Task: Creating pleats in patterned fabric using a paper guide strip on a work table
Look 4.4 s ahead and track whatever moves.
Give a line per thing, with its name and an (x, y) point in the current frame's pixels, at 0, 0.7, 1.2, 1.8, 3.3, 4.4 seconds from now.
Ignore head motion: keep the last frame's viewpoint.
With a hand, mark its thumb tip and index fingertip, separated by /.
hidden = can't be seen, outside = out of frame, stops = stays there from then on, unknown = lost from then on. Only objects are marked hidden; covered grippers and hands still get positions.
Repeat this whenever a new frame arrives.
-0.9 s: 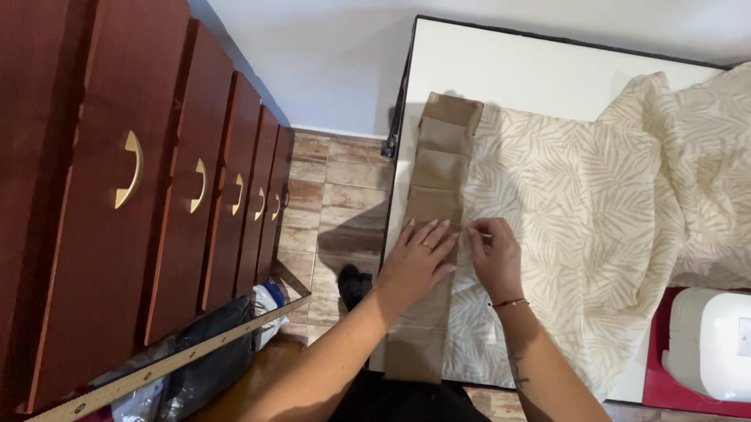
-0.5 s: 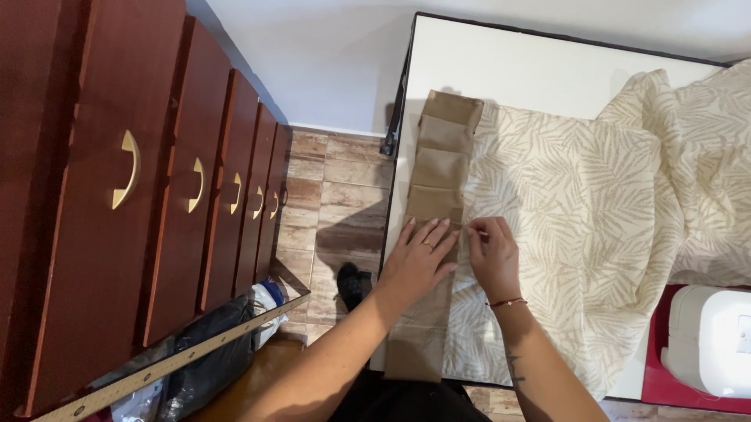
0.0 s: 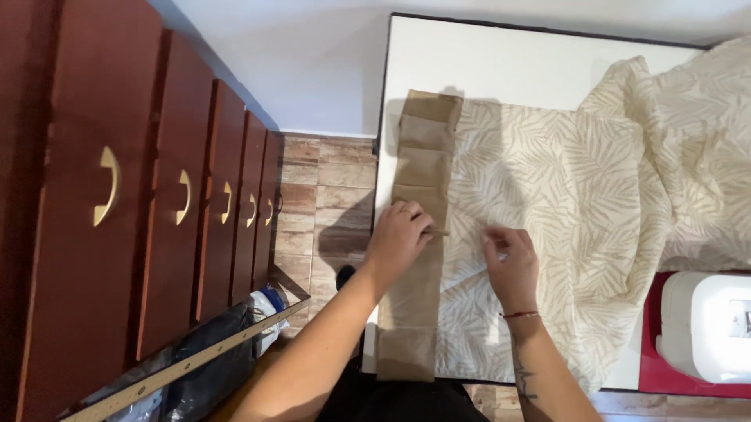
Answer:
left hand: (430, 238)/(428, 227) (416, 232)/(419, 222) (403, 227)/(398, 212) (396, 230)/(389, 207) (443, 261)/(442, 230) (444, 262)/(441, 238)
right hand: (485, 238)/(491, 231) (444, 237)/(446, 230) (440, 230)/(450, 231) (438, 231)/(450, 232) (493, 233)/(495, 227) (461, 234)/(450, 230)

